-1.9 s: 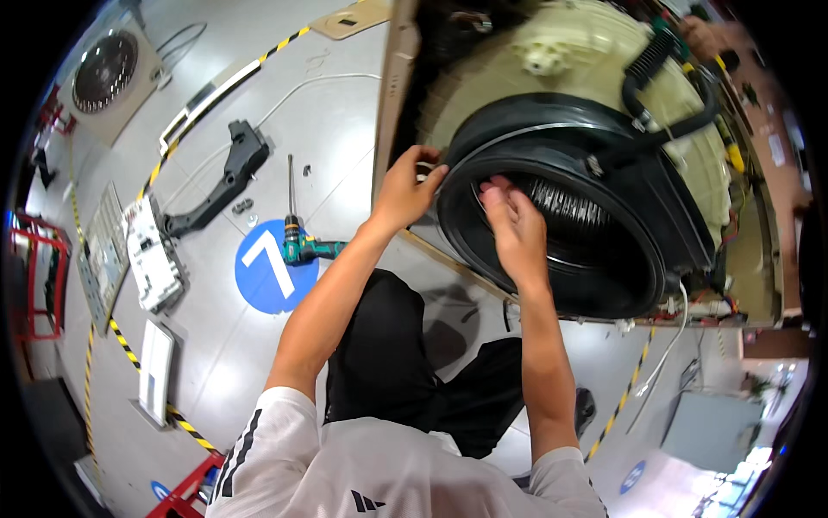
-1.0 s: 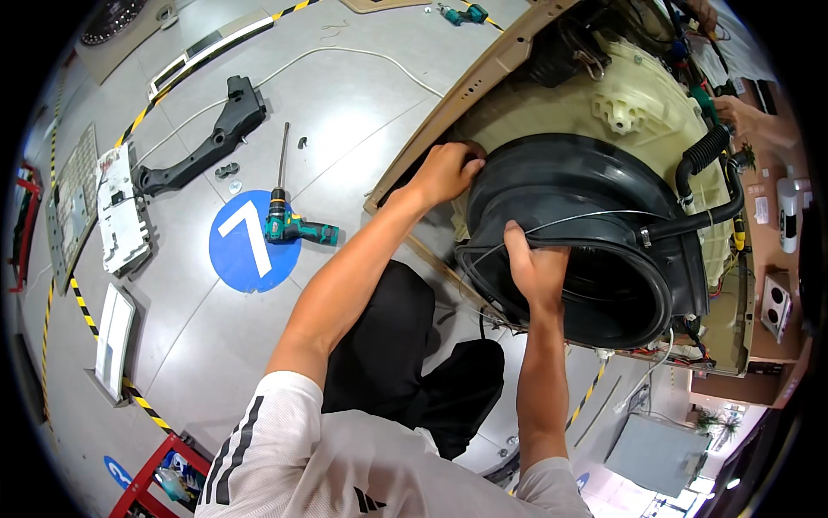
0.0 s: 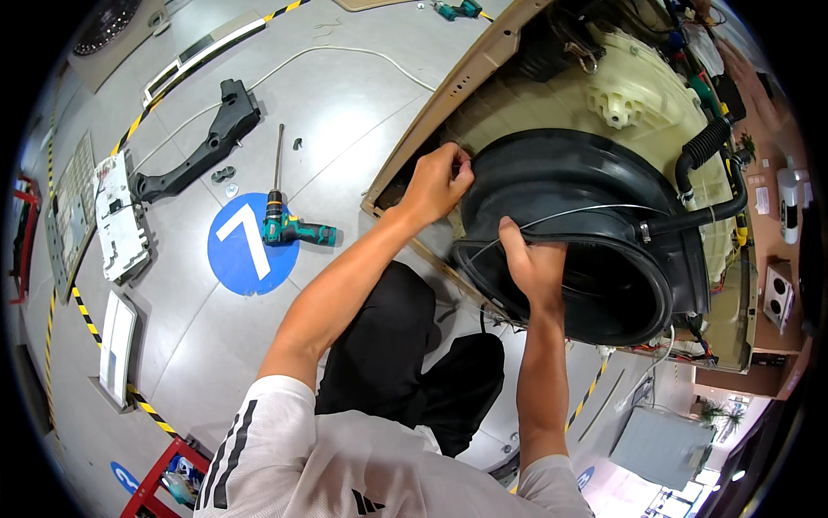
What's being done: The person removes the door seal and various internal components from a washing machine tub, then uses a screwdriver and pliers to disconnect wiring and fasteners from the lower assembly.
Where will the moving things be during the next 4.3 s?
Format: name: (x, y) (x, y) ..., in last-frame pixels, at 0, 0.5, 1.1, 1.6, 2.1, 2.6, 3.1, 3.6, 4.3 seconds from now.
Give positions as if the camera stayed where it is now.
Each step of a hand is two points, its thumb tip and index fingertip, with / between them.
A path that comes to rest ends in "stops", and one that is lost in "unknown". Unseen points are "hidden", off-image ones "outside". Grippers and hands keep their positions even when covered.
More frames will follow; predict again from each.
black rubber door seal: (576, 238) (576, 239) (583, 240) (578, 242) (573, 233) (580, 242) (583, 258) (564, 264) (539, 241)
left hand: (470, 167)/(464, 161) (464, 183)/(459, 182) (490, 181)/(469, 181) (485, 181)/(461, 184) (479, 177)/(466, 167) (481, 235)/(469, 227) (479, 284)/(471, 276) (493, 347)/(461, 266) (456, 270)/(452, 233)
right hand: (512, 222)/(511, 206) (511, 213)/(510, 201) (477, 235)/(498, 212) (458, 237)/(489, 203) (448, 226)/(484, 200) (460, 267)/(484, 238) (470, 336)/(492, 304) (460, 329)/(482, 304) (540, 348)/(525, 328)

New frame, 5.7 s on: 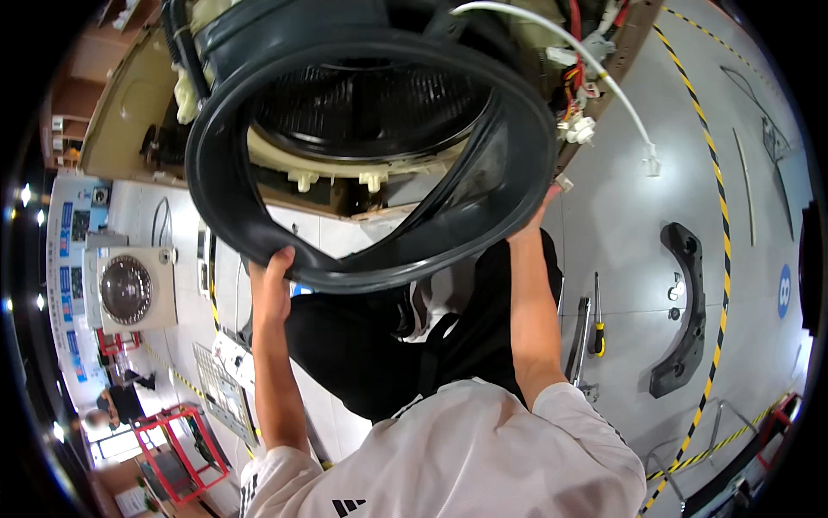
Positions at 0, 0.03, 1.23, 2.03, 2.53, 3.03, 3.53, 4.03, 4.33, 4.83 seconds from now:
black rubber door seal: (371, 149) (369, 151) (391, 136) (382, 179) (366, 204) (339, 228) (315, 245) (284, 252) (325, 251) (364, 258)
left hand: (286, 254)/(280, 235) (285, 252)/(280, 235) (299, 227)/(298, 201) (251, 218)/(244, 189) (238, 226)/(240, 201) (224, 222)/(237, 183) (210, 212)/(225, 181) (198, 202)/(217, 170) (202, 233)/(210, 197) (224, 269)/(216, 228)
right hand: (559, 179)/(523, 153) (560, 182)/(523, 154) (505, 168)/(511, 161) (482, 224)/(484, 230) (479, 271)/(483, 284) (438, 346)/(449, 348) (394, 401)/(407, 405) (321, 417)/(333, 418) (424, 370)/(436, 371) (497, 294)/(512, 304)

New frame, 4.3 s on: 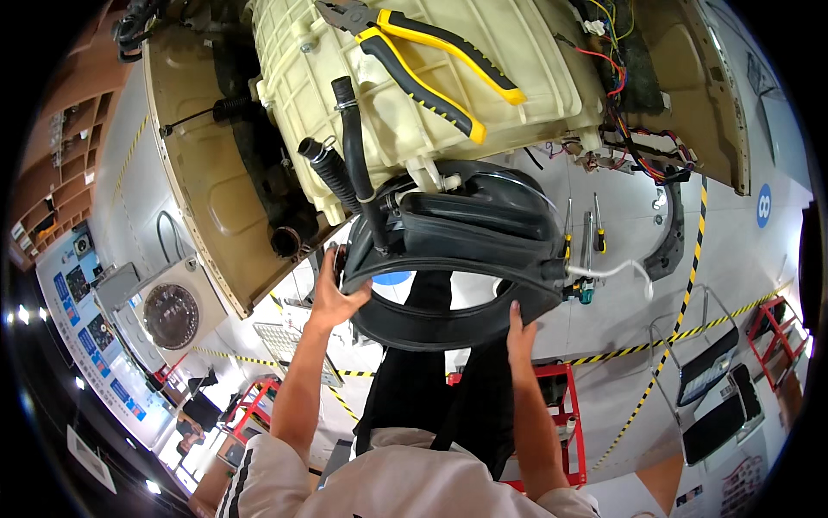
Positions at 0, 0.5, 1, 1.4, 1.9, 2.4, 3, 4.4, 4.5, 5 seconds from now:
black rubber door seal: (450, 256) (471, 251) (468, 239) (455, 251) (478, 268) (545, 360) (565, 478) outside (356, 517) (372, 489)
left hand: (367, 281)/(350, 250) (412, 301)/(381, 275) (428, 281)/(388, 258) (441, 289)/(420, 272) (445, 310)/(437, 287) (478, 389)/(489, 378) (483, 517)/outside outside/(231, 511) (282, 515)/(240, 506) (319, 490)/(284, 474)
right hand: (516, 304)/(517, 299) (543, 248)/(547, 245) (572, 228)/(581, 192) (570, 228)/(575, 209) (593, 300)/(600, 285) (601, 346)/(629, 323) (647, 406)/(654, 399) outside outside (478, 477)/(470, 480)

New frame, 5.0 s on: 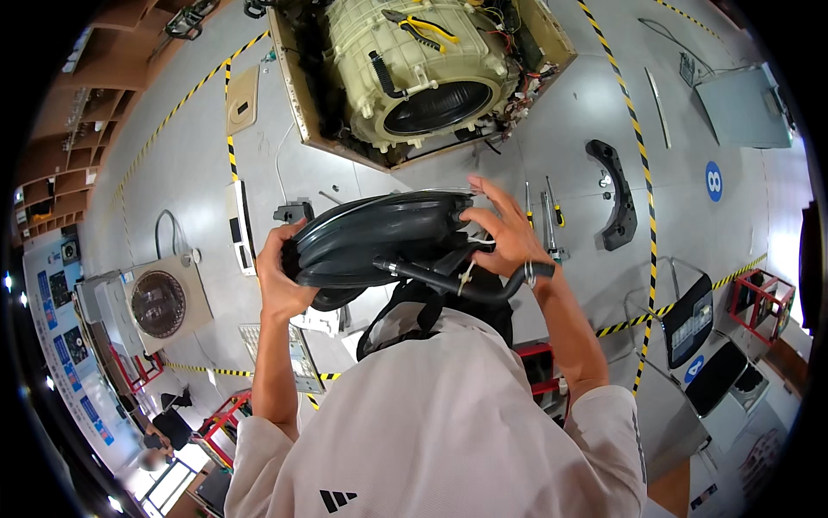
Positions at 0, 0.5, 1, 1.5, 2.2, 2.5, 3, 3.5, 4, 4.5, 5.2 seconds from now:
black rubber door seal: (382, 243) (371, 247) (370, 238) (377, 252) (392, 263) (408, 264) (431, 267) (426, 274) (401, 280) (382, 298) (378, 288)
left hand: (327, 262)/(302, 230) (317, 265)/(293, 238) (312, 257)/(290, 228) (332, 254)/(293, 213) (343, 274)/(351, 215) (380, 252)/(386, 205) (419, 250)/(410, 230) (412, 259)/(403, 235) (387, 266)/(379, 241) (371, 292)/(364, 260) (359, 281)/(353, 255)
right hand: (476, 250)/(466, 217) (457, 227)/(460, 211) (440, 207)/(447, 192) (420, 225)/(420, 214) (429, 242)/(432, 232) (434, 246)/(441, 239) (447, 250)/(451, 230) (446, 257)/(446, 241) (435, 251)/(424, 242) (416, 278)/(409, 258) (414, 288)/(418, 266)

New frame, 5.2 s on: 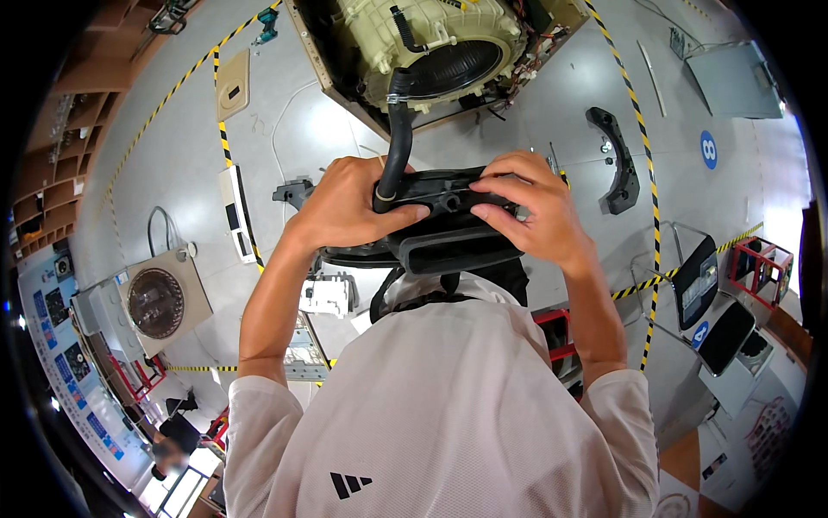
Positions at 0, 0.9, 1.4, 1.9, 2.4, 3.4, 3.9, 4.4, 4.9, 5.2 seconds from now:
black rubber door seal: (437, 218) (430, 183) (497, 176) (544, 159) (493, 164) (557, 185) (666, 215) (696, 206) (667, 171) (655, 165)
left hand: (414, 213)/(403, 185) (409, 165)/(407, 144) (439, 182)/(431, 131) (437, 261)/(423, 253) (473, 341)/(474, 341) (379, 276)/(380, 277) (434, 211)/(431, 214) (488, 145)/(482, 153) (584, 203)/(573, 213) (610, 191)/(596, 203)
right hand: (479, 214)/(484, 188) (480, 204)/(486, 196) (553, 203)/(562, 196) (596, 171)/(605, 163) (528, 172)/(523, 155) (598, 208)/(605, 200) (708, 229)/(715, 226) (734, 214)/(738, 213) (693, 176)/(697, 177) (686, 168)/(687, 167)

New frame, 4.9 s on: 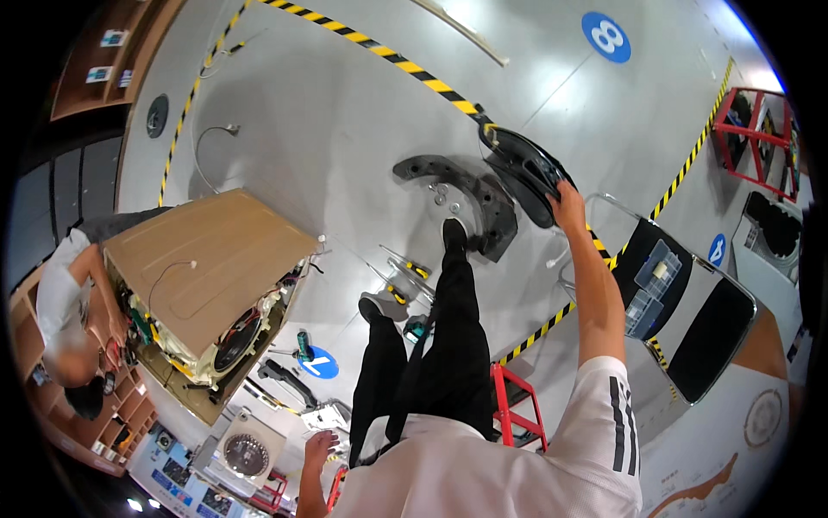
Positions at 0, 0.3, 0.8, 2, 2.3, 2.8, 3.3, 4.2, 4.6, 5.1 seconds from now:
black rubber door seal: (528, 175) (516, 163) (529, 144) (529, 124) stops
left hand: (328, 434)/(333, 434) (332, 428)/(336, 431) (334, 425)/(338, 428) (303, 362)/(304, 358) (306, 376)/(309, 372) (310, 397)/(314, 393) (293, 387)/(296, 387) (331, 391)/(338, 374) (263, 439)/(270, 430) (332, 431)/(339, 430)
right hand: (549, 193)/(558, 189) (545, 164)/(550, 156) (566, 126)/(572, 115) (518, 301)/(511, 305) (527, 302)/(520, 315) (506, 303)/(503, 314) (482, 372)/(480, 374) (329, 450)/(308, 418) (404, 354)/(427, 336) (429, 392)/(442, 394)

